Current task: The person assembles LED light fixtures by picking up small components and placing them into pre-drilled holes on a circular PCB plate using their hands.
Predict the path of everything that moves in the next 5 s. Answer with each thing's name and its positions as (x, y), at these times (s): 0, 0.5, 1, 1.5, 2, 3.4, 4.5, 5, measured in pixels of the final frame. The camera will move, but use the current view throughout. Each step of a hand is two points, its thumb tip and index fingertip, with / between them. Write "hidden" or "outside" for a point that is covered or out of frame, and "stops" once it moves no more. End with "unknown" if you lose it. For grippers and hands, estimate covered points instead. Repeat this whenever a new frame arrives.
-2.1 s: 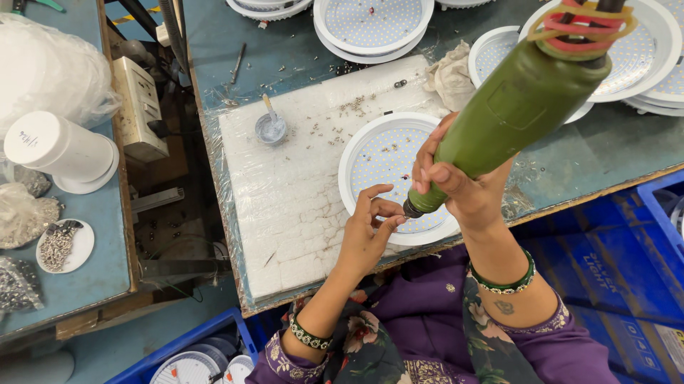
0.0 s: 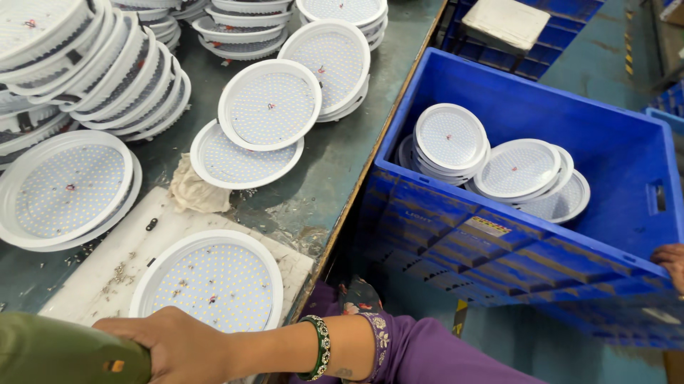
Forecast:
green electric screwdriver: (64, 354) (79, 332) (70, 344) (127, 306) (159, 294) (180, 303) (183, 270) (206, 210)
round white LED light fixture: (210, 298) (210, 298) (210, 298) (210, 298) (210, 298) (210, 298) (210, 298) (226, 285)
right hand: outside/(100, 343) (129, 374)/(113, 329) (121, 374)/(108, 337) (142, 372)/(139, 342) (133, 363)/(130, 332) (144, 364)/(145, 348) (164, 333)/(154, 304) (242, 217)/(194, 228)

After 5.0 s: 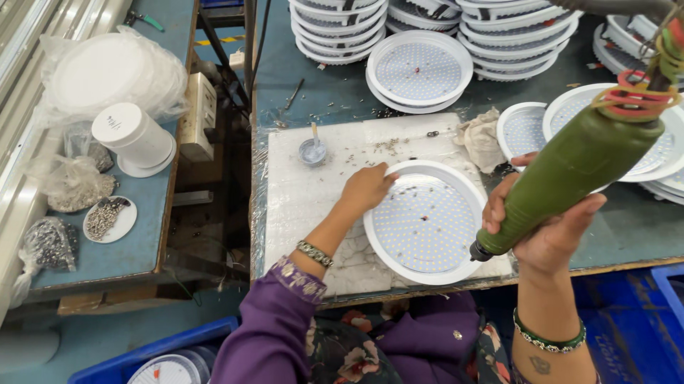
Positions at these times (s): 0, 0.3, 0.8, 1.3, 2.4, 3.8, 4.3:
green electric screwdriver: (566, 171) (585, 164) (554, 127) (527, 215) (495, 226) (501, 232) (500, 228)
round white LED light fixture: (425, 221) (404, 225) (400, 211) (405, 214) stops
left hand: (398, 175)/(384, 177) (359, 193)/(350, 201) (353, 206)/(337, 207) (379, 166)/(378, 154) stops
right hand: (612, 204)/(521, 173) (634, 198)/(531, 174) (588, 167)/(494, 152) (566, 245)/(475, 216) (529, 258)/(459, 220) (515, 260)/(459, 219) (509, 257)/(456, 220)

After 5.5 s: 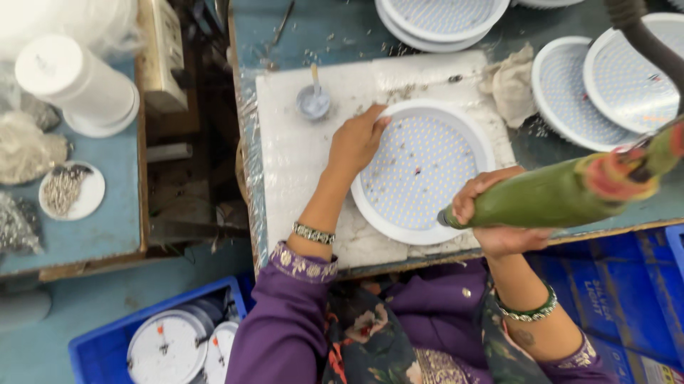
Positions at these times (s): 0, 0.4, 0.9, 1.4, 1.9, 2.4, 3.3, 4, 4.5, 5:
green electric screwdriver: (540, 198) (618, 148) (597, 151) (623, 160) (595, 117) (559, 124) (518, 126) (499, 134) (486, 146) (482, 137)
left hand: (387, 117)/(386, 108) (389, 122)/(386, 111) (397, 145)/(397, 136) (401, 160)/(405, 158) (413, 166)/(414, 160) (413, 193)/(408, 161) (403, 181)/(400, 150) (395, 173)/(393, 146) (375, 140)/(365, 135) (375, 141)/(367, 136)
right hand: (565, 240)/(490, 188) (656, 192)/(558, 152) (671, 186)/(557, 160) outside/(558, 164) (655, 167)/(522, 144) (638, 164)/(500, 140) (541, 169)/(457, 134) (521, 171)/(447, 138) (508, 183)/(436, 142) (501, 169)/(431, 139)

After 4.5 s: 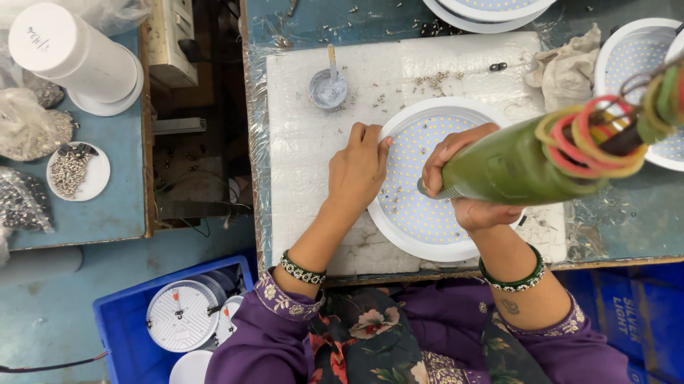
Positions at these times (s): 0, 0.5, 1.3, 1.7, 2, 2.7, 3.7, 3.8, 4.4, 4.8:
green electric screwdriver: (511, 165) (507, 153) (568, 127) outside outside outside outside outside outside outside
round white LED light fixture: (446, 178) (445, 180) (443, 182) (459, 188) stops
left hand: (389, 139)/(379, 133) (389, 140)/(381, 134) (389, 145)/(381, 130) (423, 196)/(423, 188) (429, 177)/(422, 173) (564, 152)/(568, 141) (581, 156)/(586, 141) (573, 162)/(567, 149) (490, 194)/(509, 187) (501, 193)/(503, 180)
right hand: (531, 214)/(454, 153) (525, 197)/(448, 148) (607, 175)/(495, 138) outside/(663, 156) outside outside outside outside outside/(618, 134) outside/(607, 113)

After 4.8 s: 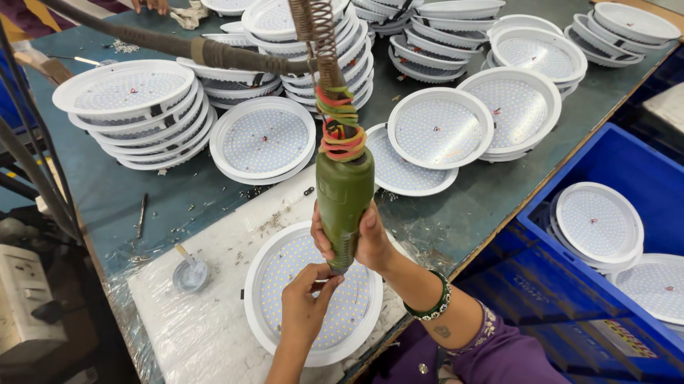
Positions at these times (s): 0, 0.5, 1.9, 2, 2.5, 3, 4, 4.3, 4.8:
green electric screwdriver: (344, 201) (345, 203) (329, 220) (329, 221) (332, 219) (331, 223) (305, 254) (302, 254) (308, 271)
left hand: (340, 278)/(335, 268) (335, 276)/(327, 254) (297, 310)/(284, 278) (294, 307)/(282, 276) (292, 305)/(277, 275) (288, 304)/(276, 274) (248, 298)/(225, 285) (252, 288)/(244, 292) (254, 286)/(245, 289)
right hand: (378, 217)/(319, 215) (376, 225)/(317, 220) (355, 248)/(296, 244) (355, 249)/(296, 245) (360, 247)/(299, 244) (357, 253)/(299, 248) (330, 268)/(281, 270) (327, 273)/(280, 271) (332, 290)/(284, 284)

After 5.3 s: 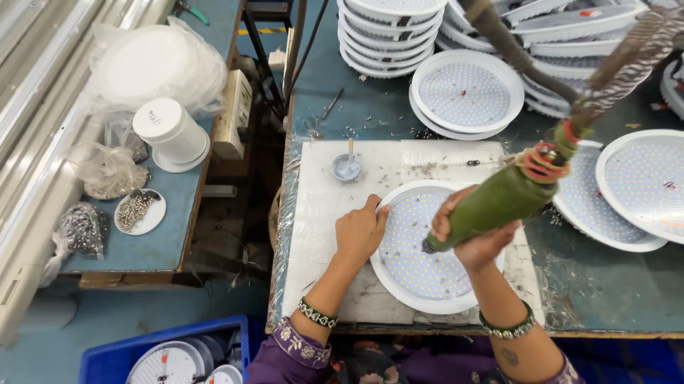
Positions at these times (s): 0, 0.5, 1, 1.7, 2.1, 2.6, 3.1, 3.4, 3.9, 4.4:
green electric screwdriver: (494, 205) (599, 213) (565, 211) (562, 207) hidden hidden hidden (522, 257) (576, 203) (577, 211)
left hand: (388, 207)/(377, 205) (406, 203)/(397, 201) (418, 264)/(426, 247) (408, 270)/(414, 266) (421, 252)/(427, 229) (432, 243)/(433, 235) (418, 244)/(428, 229) (419, 253)/(428, 243) (401, 236)/(402, 227) (413, 236)/(411, 231)
right hand: (526, 231)/(454, 211) (647, 257)/(536, 233) (615, 241)/(519, 225) (608, 244)/(519, 226) (520, 199)/(463, 204) (464, 194)/(414, 202) (490, 192)/(439, 196) (548, 203)/(490, 200) (619, 240)/(525, 222) (621, 246)/(526, 226)

